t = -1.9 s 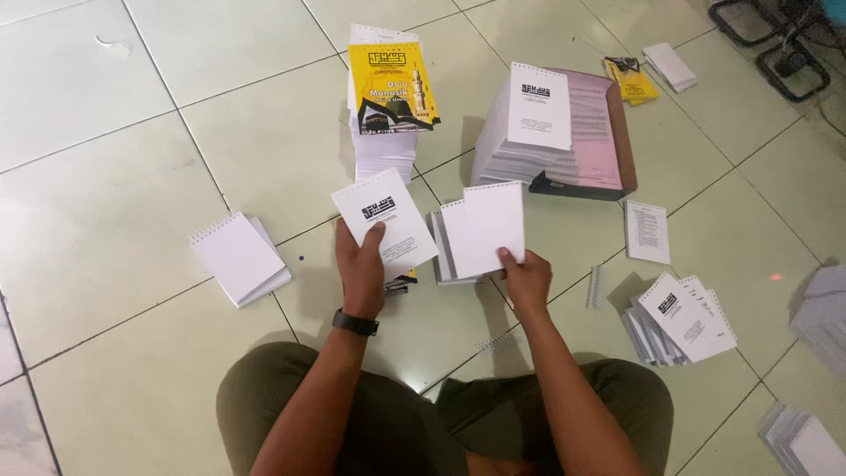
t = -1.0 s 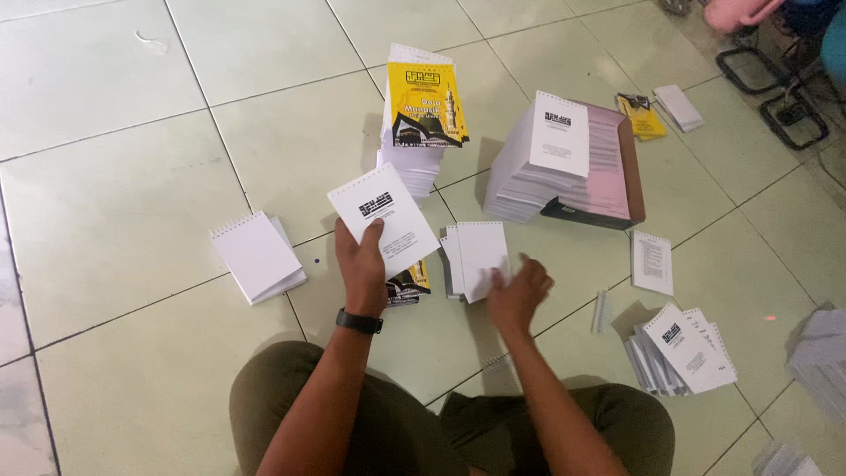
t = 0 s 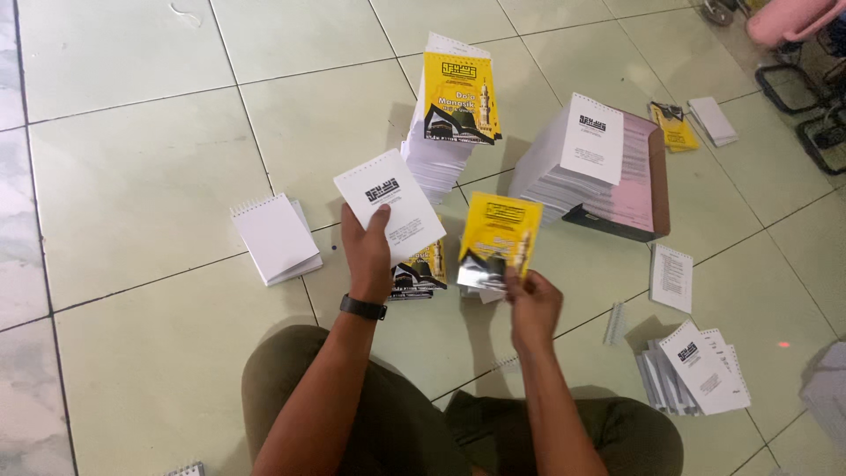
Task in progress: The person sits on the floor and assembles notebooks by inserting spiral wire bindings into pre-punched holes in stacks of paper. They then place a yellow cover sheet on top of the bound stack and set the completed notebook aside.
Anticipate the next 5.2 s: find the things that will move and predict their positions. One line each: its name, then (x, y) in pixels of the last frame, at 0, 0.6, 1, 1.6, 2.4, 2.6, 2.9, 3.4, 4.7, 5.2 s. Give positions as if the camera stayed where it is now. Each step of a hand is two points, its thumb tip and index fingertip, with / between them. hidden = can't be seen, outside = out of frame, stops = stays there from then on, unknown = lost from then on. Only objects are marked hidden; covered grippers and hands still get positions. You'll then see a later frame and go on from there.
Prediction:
white punched page block with printed title: (390, 206) (430, 231) (433, 230) (495, 281) (506, 323) (512, 322) (519, 289) (501, 269) (509, 271) (501, 264)
yellow cover sheet: (498, 242) (442, 235) (440, 233) (505, 250) hidden hidden hidden hidden hidden hidden
blank white back cover sheet: (502, 258) (501, 258) (511, 253) (489, 290) (506, 322) (509, 328) (520, 295) (501, 273) (508, 276) (498, 268)
white spiral binding wire: (504, 365) (504, 365) (504, 365) (504, 365) (504, 365) (504, 365) (504, 365) (533, 338) (591, 327) (546, 329)
left hand: (393, 208)/(371, 193) (441, 232)/(425, 214) (444, 233)/(426, 218) (498, 281)/(478, 248) (489, 331)/(490, 322) (498, 330)/(490, 313) (517, 308)/(499, 287) (496, 280)/(487, 277) (508, 284)/(493, 283) (496, 276)/(488, 268)
right hand: (507, 274)/(504, 282) (514, 251)/(531, 253) (521, 279)/(530, 285) (497, 310)/(513, 283) (510, 345)/(514, 337) (510, 346)/(517, 340) (533, 359)/(532, 334) (543, 357)/(545, 337) (592, 330)/(593, 316) (541, 333)/(566, 325)

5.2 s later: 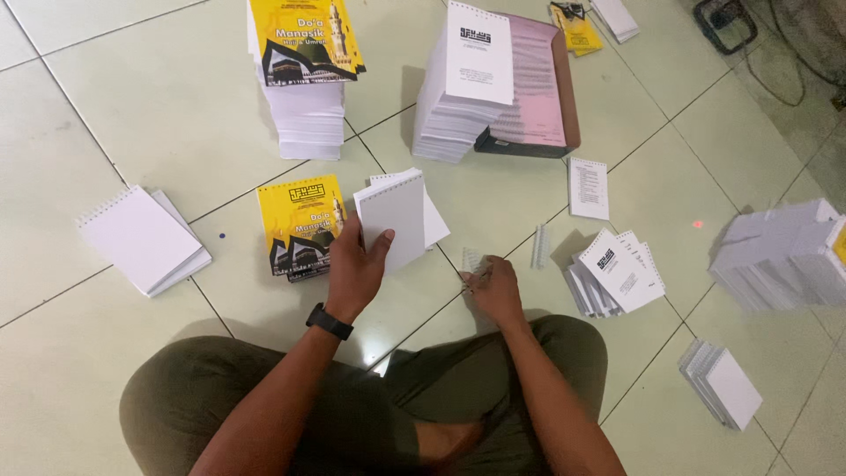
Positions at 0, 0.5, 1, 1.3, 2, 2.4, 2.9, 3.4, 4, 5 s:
white punched page block with printed title: (393, 219) (394, 223) (423, 254) (430, 276) (439, 286) (440, 289) (443, 292) (450, 302) (444, 292) (439, 295)
blank white back cover sheet: (394, 223) (396, 227) (423, 257) (430, 276) (439, 286) (440, 289) (443, 292) (450, 302) (444, 292) (439, 295)
white spiral binding wire: (475, 267) (475, 269) (499, 234) (446, 226) (460, 237) (468, 235) (471, 241) (468, 247) (454, 235) (459, 244)
left hand: (390, 234)/(380, 226) (393, 234)/(381, 229) (423, 260)/(413, 246) (431, 277)/(435, 250) (438, 286)/(441, 261) (436, 289)/(438, 275) (437, 291)/(441, 276) (441, 302)/(455, 271) (433, 297)/(440, 259) (430, 302)/(438, 257)
right hand: (465, 275)/(490, 259) (481, 281)/(488, 269) (506, 259)/(506, 241) (473, 247)/(458, 223) (470, 257)/(465, 235) (474, 254)/(469, 232) (470, 258)/(463, 232) (465, 267)/(467, 259) (439, 252)/(443, 246) (443, 259)/(449, 256)

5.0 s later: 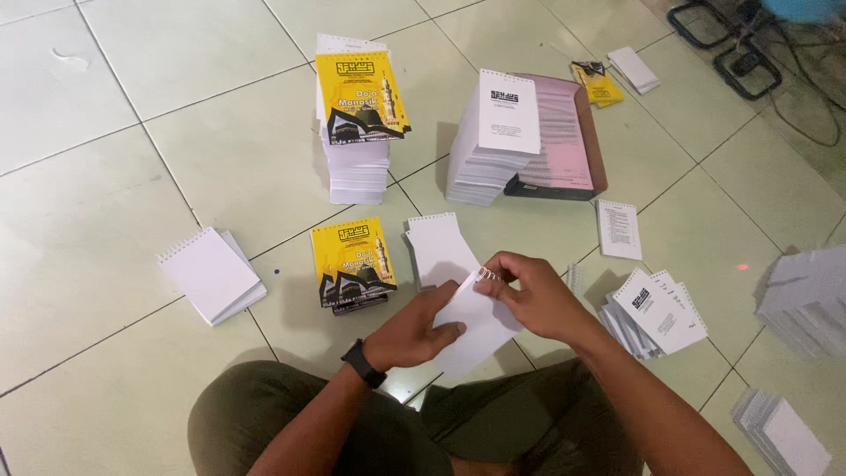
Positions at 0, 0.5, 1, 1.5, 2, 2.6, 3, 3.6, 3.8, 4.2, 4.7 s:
white punched page block with printed title: (473, 324) (480, 332) (482, 342) (473, 332) (470, 331) (464, 327) (456, 320) (455, 312) (458, 316) (461, 313) (463, 307)
blank white back cover sheet: (473, 324) (480, 332) (482, 342) (473, 332) (470, 331) (464, 327) (456, 320) (455, 315) (458, 318) (461, 316) (463, 311)
white spiral binding wire: (492, 276) (503, 286) (510, 297) (503, 291) (501, 297) (498, 289) (490, 282) (478, 274) (477, 273) (487, 278) (486, 276)
left hand: (464, 331)/(471, 289) (475, 337)/(484, 293) (482, 341)/(484, 296) (474, 336)/(480, 290) (471, 333)/(466, 285) (469, 328)/(461, 274) (460, 324)/(451, 265) (454, 320)/(447, 261) (459, 323)/(451, 267) (454, 320)/(461, 285) (449, 309)/(456, 286)
right hand: (477, 290)/(482, 288) (489, 308)/(503, 303) (503, 319)/(520, 324) (505, 318)/(515, 316) (512, 323)/(521, 326) (507, 314)/(512, 312) (478, 300)/(489, 290) (461, 284)/(467, 277) (458, 286)/(463, 279) (470, 292)/(483, 284) (478, 296)/(497, 282)

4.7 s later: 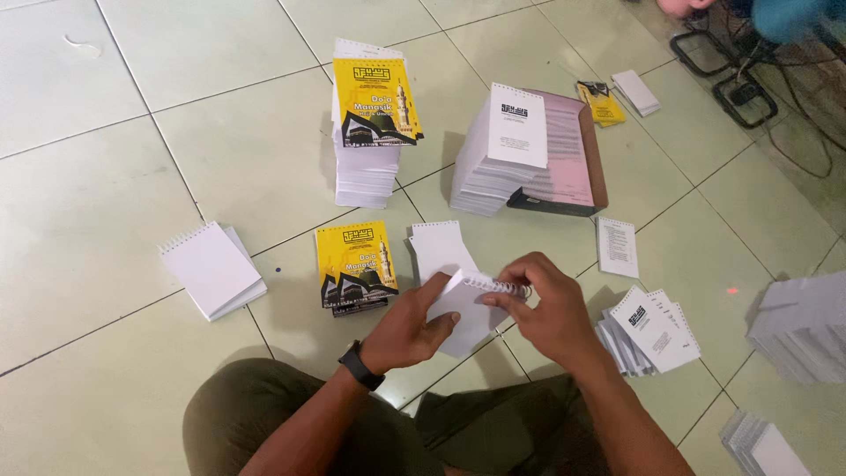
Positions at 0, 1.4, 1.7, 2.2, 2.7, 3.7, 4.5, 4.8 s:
white punched page block with printed title: (469, 313) (483, 313) (491, 319) (495, 320) (493, 318) (485, 324) (473, 326) (468, 324)
blank white back cover sheet: (469, 317) (479, 324) (484, 328) (491, 329) (490, 328) (484, 331) (473, 329) (468, 327)
white spiral binding wire: (494, 284) (504, 306) (510, 317) (514, 316) (507, 318) (508, 302) (506, 299) (498, 294)
left hand: (455, 315)/(464, 292) (460, 327)/(479, 302) (465, 326)/(486, 302) (468, 332)/(489, 310) (465, 332)/(483, 307) (465, 336)/(477, 312) (464, 331)/(479, 297) (455, 326)/(460, 285)
right hand: (485, 304)/(505, 291) (512, 319)/(528, 311) (521, 329)/(533, 309) (527, 321)/(527, 312) (525, 327)/(537, 319) (511, 315)/(501, 307) (499, 327)/(506, 322) (481, 316)/(488, 305)

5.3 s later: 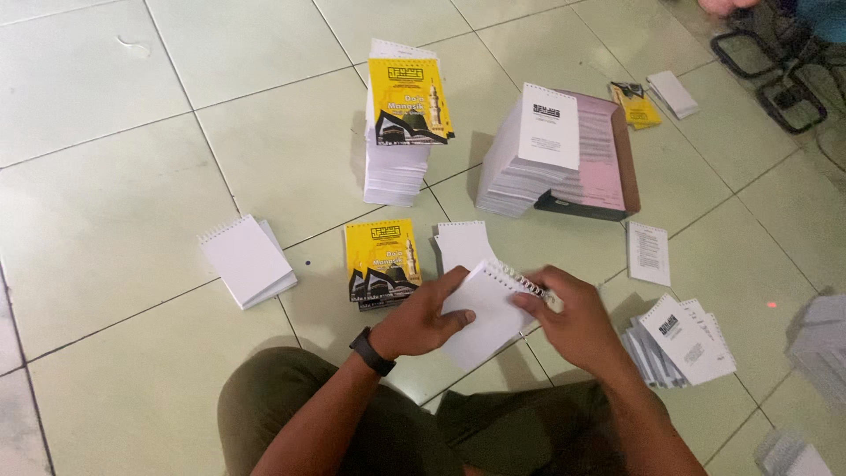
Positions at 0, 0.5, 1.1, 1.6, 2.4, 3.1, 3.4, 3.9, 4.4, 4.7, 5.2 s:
white punched page block with printed title: (489, 313) (487, 299) (270, 255) (245, 253) stops
blank white back cover sheet: (489, 313) (487, 299) (270, 255) (245, 253) stops
white spiral binding wire: (514, 278) (509, 261) (256, 210) (235, 220) stops
stack of blank white cover sheets: (464, 245) (464, 245) (464, 245) (464, 245) (475, 252) (501, 268) (501, 272) (506, 273) (440, 251) (433, 254) (507, 270)
small stack of yellow covers: (382, 262) (382, 262) (382, 262) (382, 262) (382, 262) (382, 262) (382, 262) (382, 262) (387, 262) (386, 263) (463, 262)
left hand: (475, 319)/(480, 276) (478, 303)/(475, 266) (215, 259)/(204, 276) (251, 273)/(227, 267) (465, 281)/(467, 281) (485, 292)/(469, 262) (488, 288)/(472, 248) (409, 219)/(389, 202) (388, 248)/(375, 264) (406, 246)/(381, 259) (476, 249)/(454, 261)
right hand: (514, 297)/(516, 297) (512, 307)/(531, 276) (285, 253)/(295, 229) (256, 276)/(279, 249) (478, 271)/(481, 277) (496, 302)/(509, 272) (495, 301)/(495, 274) (507, 299)/(509, 282) (421, 284)/(455, 268) (417, 288)/(444, 276) (500, 293)/(531, 282)

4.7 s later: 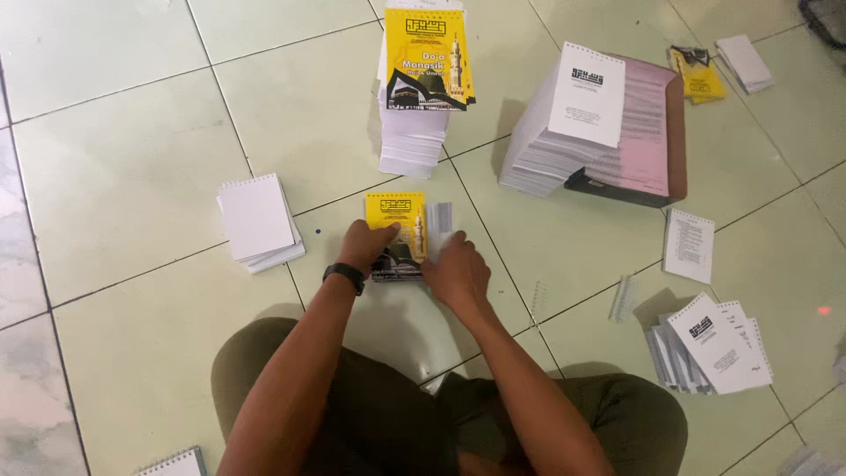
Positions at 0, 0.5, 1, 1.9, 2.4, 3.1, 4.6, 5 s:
stack of blank white cover sheets: (442, 231) (523, 254) (573, 295) (395, 239) (407, 242) (413, 238) (424, 245) (424, 245)
small stack of yellow covers: (397, 237) (479, 240) (500, 239) stops
white punched page block with printed title: (713, 340) (713, 340) (713, 340) (713, 340) (713, 340) (713, 328) (496, 304) (489, 304)
left hand: (416, 220)/(390, 232) (492, 228)/(468, 239) (502, 221)/(457, 205) (386, 255)/(357, 221) (395, 256)/(370, 223) (404, 256)/(374, 227) (483, 315)/(490, 299) (481, 316)/(485, 308)
right hand: (424, 266)/(454, 255) (513, 278)/(549, 268) (582, 322)/(593, 323) (405, 257)/(422, 247) (501, 247)/(516, 231) (690, 367)/(753, 337) (511, 330)/(519, 308) (507, 333)/(505, 316)

